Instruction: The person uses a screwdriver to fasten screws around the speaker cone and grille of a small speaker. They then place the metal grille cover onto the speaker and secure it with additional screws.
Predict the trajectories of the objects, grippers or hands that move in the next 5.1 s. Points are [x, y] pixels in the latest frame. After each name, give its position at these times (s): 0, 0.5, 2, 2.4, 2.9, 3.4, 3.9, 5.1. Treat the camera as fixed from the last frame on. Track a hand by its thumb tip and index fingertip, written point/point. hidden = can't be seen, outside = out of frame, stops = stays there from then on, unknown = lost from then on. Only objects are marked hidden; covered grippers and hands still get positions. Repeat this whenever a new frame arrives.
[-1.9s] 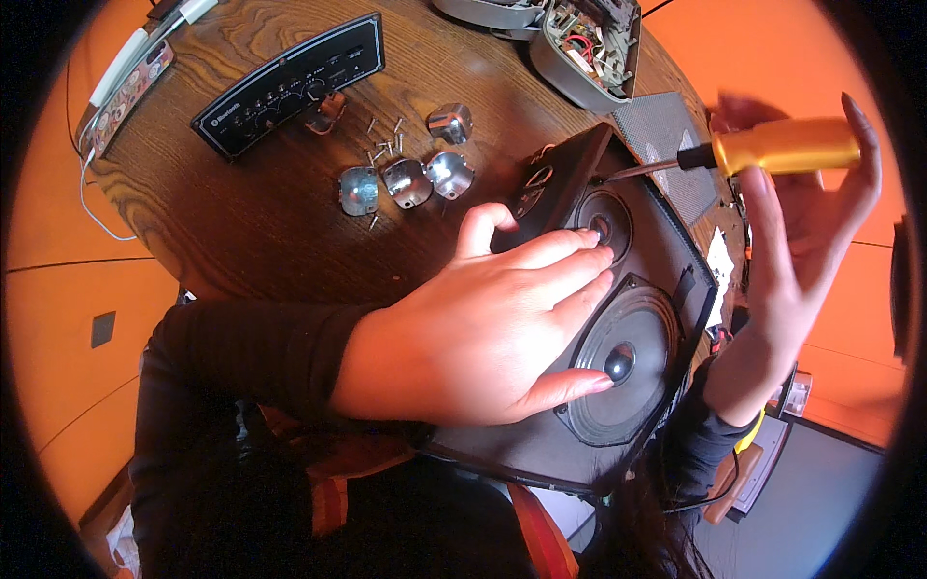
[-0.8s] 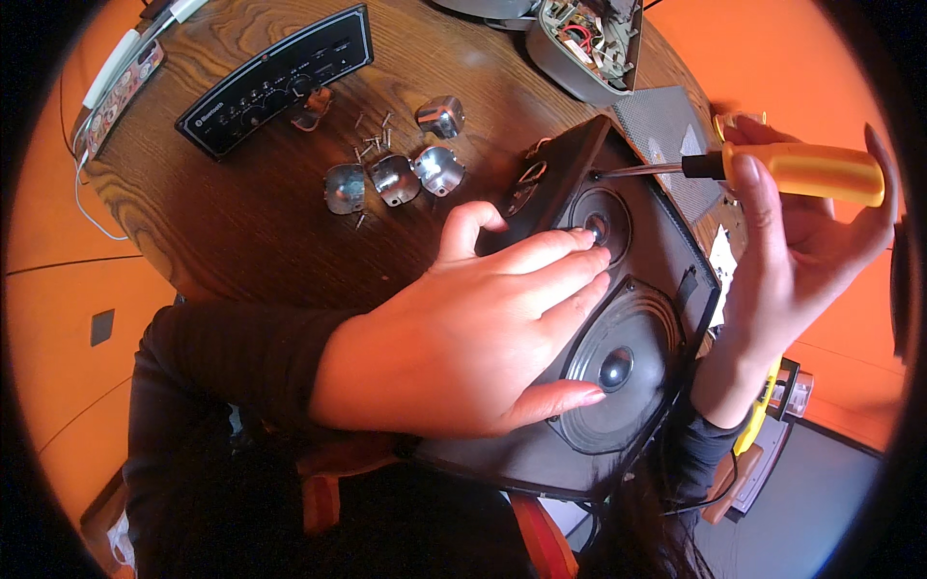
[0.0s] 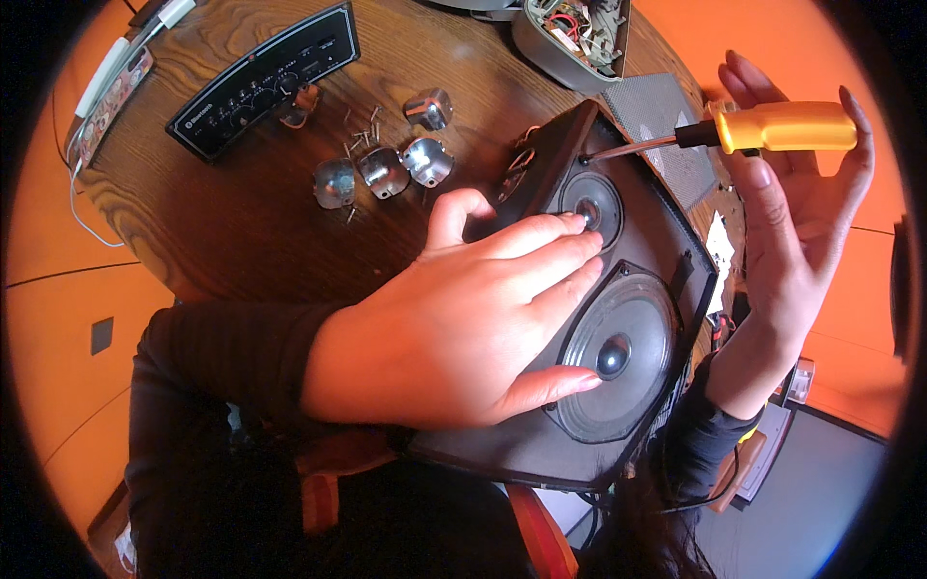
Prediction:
yellow-handled screwdriver: [731, 132] [816, 294] [720, 361] [720, 361] [744, 366] [680, 529] [642, 548] [710, 484]
small black screw: hidden hidden hidden hidden hidden [557, 504] [525, 502] [643, 422]
left hand: [563, 384]/[595, 265] [512, 334]/[577, 244] [682, 260]/[682, 262] [688, 260]/[688, 256] [726, 481]/[731, 458] [532, 486]/[558, 504] [496, 474]/[524, 500] [524, 485]/[560, 412]
right hand: [745, 129]/[833, 84] [822, 324]/[841, 343] [726, 356]/[749, 375] [730, 360]/[751, 377] [745, 383]/[768, 403] [678, 577]/[733, 567] outside [722, 496]/[761, 524]

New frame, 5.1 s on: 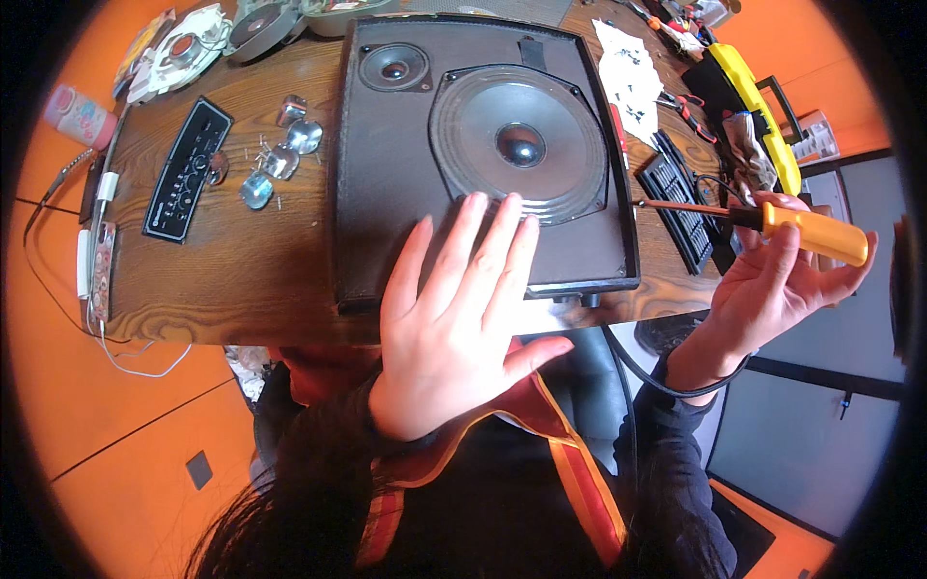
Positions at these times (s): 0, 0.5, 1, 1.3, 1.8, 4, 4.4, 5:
yellow-handled screwdriver: [760, 219] [739, 207] [729, 184] [718, 164] [718, 172] [702, 153] [704, 156] [712, 158]
small black screw: [636, 204] [613, 205] [602, 200] stops
right hand: [779, 216]/[854, 227] [746, 203]/[866, 200] [721, 178]/[846, 156] [699, 174]/[834, 117] [737, 139]/[835, 112] unknown

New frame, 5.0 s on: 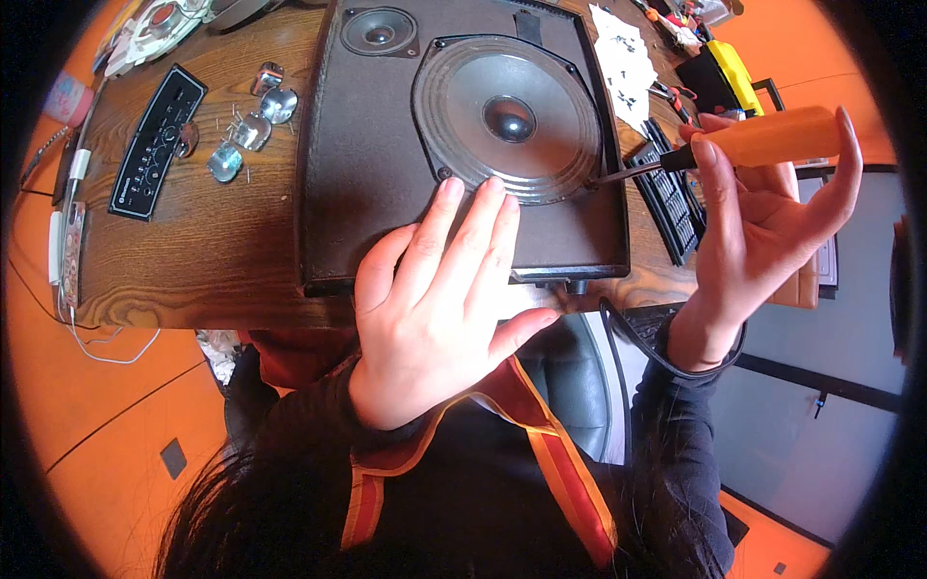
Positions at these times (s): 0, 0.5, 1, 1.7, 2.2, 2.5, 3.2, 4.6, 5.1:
yellow-handled screwdriver: [716, 149] [714, 158] [710, 142] [705, 130] [710, 139] [718, 156] [718, 168] [722, 80] [711, 101]
left hand: [536, 305]/[499, 209] [537, 303]/[498, 208] [540, 303]/[499, 209] [541, 304]/[497, 208] [540, 298]/[497, 206] [540, 299]/[498, 208] [539, 306]/[498, 210] [449, 246]/[451, 164] [444, 255]/[454, 168]
right hand: [715, 143]/[851, 123] [737, 155]/[835, 92] unknown

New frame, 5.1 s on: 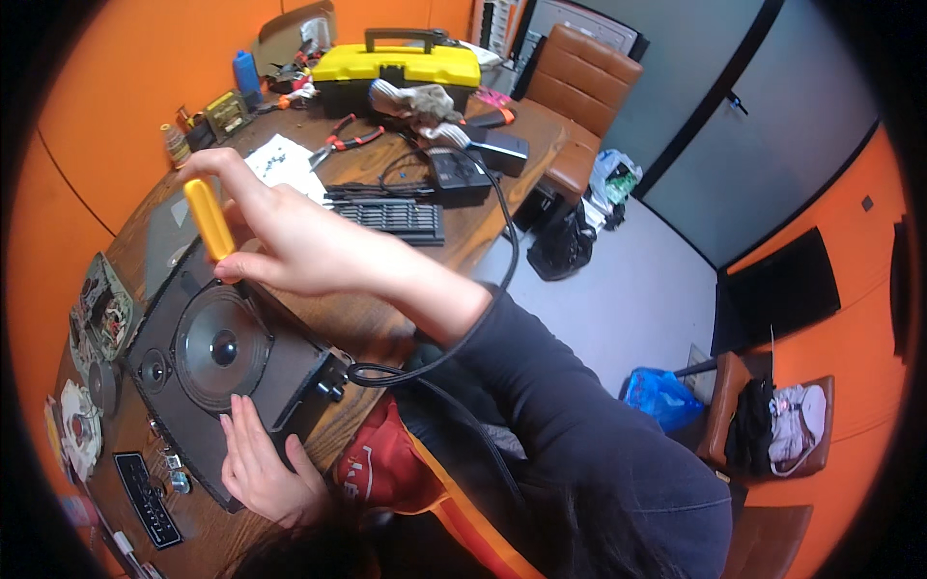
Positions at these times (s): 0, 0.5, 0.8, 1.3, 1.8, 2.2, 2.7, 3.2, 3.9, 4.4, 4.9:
yellow-handled screwdriver: [217, 243] [233, 265] [239, 278] [219, 300] [294, 235] [292, 240] [251, 259] [226, 265] [189, 226] [225, 251] [309, 233]
small black screw: hidden hidden [265, 342] [250, 353] [279, 327] [282, 324] [268, 333] hidden hidden hidden [291, 317]
left hand: [287, 435]/[237, 397] [326, 420]/[263, 392] [326, 415]/[265, 393] [326, 416]/[267, 390] [328, 415]/[267, 388] [330, 415]/[263, 393] [325, 412]/[266, 388] [327, 419]/[268, 389] [275, 429]/[233, 394] [295, 426]/[243, 392] [327, 418]/[266, 392]
right hand: [213, 284]/[185, 176] [242, 283]/[199, 161] [249, 291]/[203, 164] [217, 322]/[162, 169] [276, 223]/[293, 99] [278, 234]/[290, 107] [252, 266]/[214, 144] [204, 259]/[182, 136] [203, 269]/[198, 179] [218, 254]/[221, 162] [291, 210]/[326, 119]

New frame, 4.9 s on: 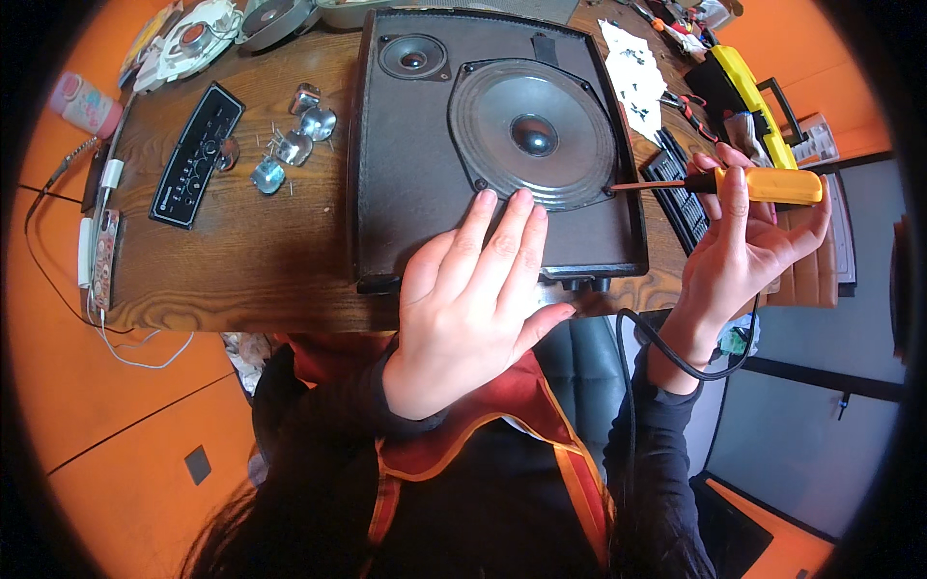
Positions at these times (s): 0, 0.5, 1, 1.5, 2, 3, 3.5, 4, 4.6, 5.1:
yellow-handled screwdriver: [718, 182] [717, 181] [710, 161] [735, 175] [727, 187] [734, 167] [782, 231] [638, 150] hidden hidden
metal mesh speaker grille: [524, 9] [524, 9] [524, 9] [524, 9] [524, 9] [524, 9] [524, 9] [524, 9] [524, 9] outside
left hand: [559, 300]/[533, 216] [563, 303]/[532, 215] [561, 302]/[533, 215] [560, 301]/[532, 215] [565, 302]/[530, 214] [558, 300]/[529, 213] [550, 303]/[529, 213] [420, 381]/[420, 353] [357, 355]/[350, 317] [342, 326]/[344, 299]
right hand: [743, 165]/[811, 171] [743, 172]/[814, 172] [704, 154]/[816, 118] [745, 167]/[831, 162] [741, 182]/[816, 175] [719, 151]/[808, 120] [806, 237]/[841, 256] [623, 185]/[653, 140] [614, 155]/[629, 122] [521, 60]/[523, 46]

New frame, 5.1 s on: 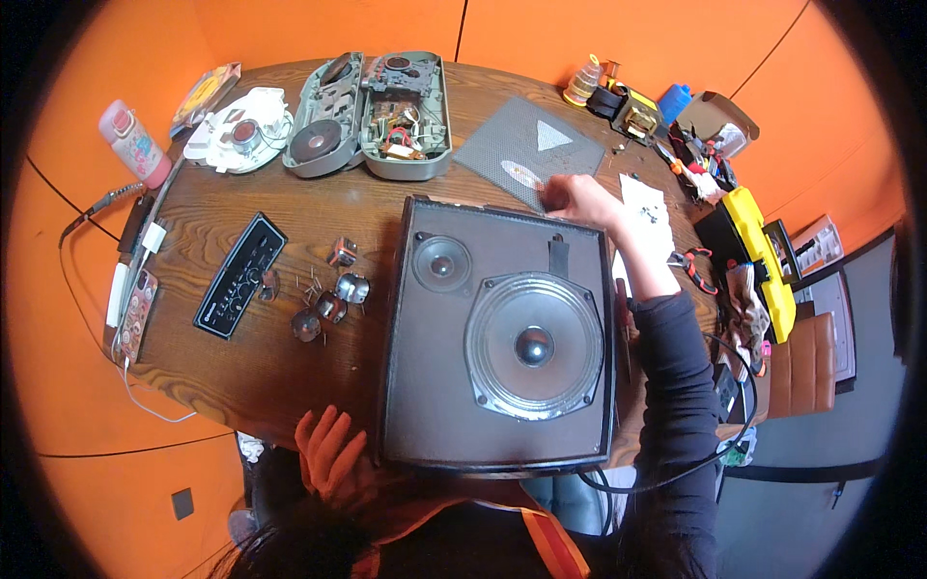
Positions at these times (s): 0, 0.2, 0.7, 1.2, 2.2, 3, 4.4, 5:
metal mesh speaker grille: [532, 151] [530, 151] [597, 130] [633, 141] [514, 283] [514, 307] [605, 326] [522, 222]
left hand: [354, 451]/[360, 434] [362, 451]/[363, 436] [337, 451]/[330, 424] [308, 458]/[288, 413] [283, 440]/[275, 397] [302, 427]/[303, 390] [411, 329]/[415, 301] [348, 239]/[379, 199]
right hand: [542, 217]/[546, 200] [549, 216]/[548, 204] [683, 91]/[688, 92] [797, 133]/[777, 123] [597, 166]/[592, 177] [609, 182]/[587, 189] [786, 337]/[802, 161] [764, 281]/[720, 179]

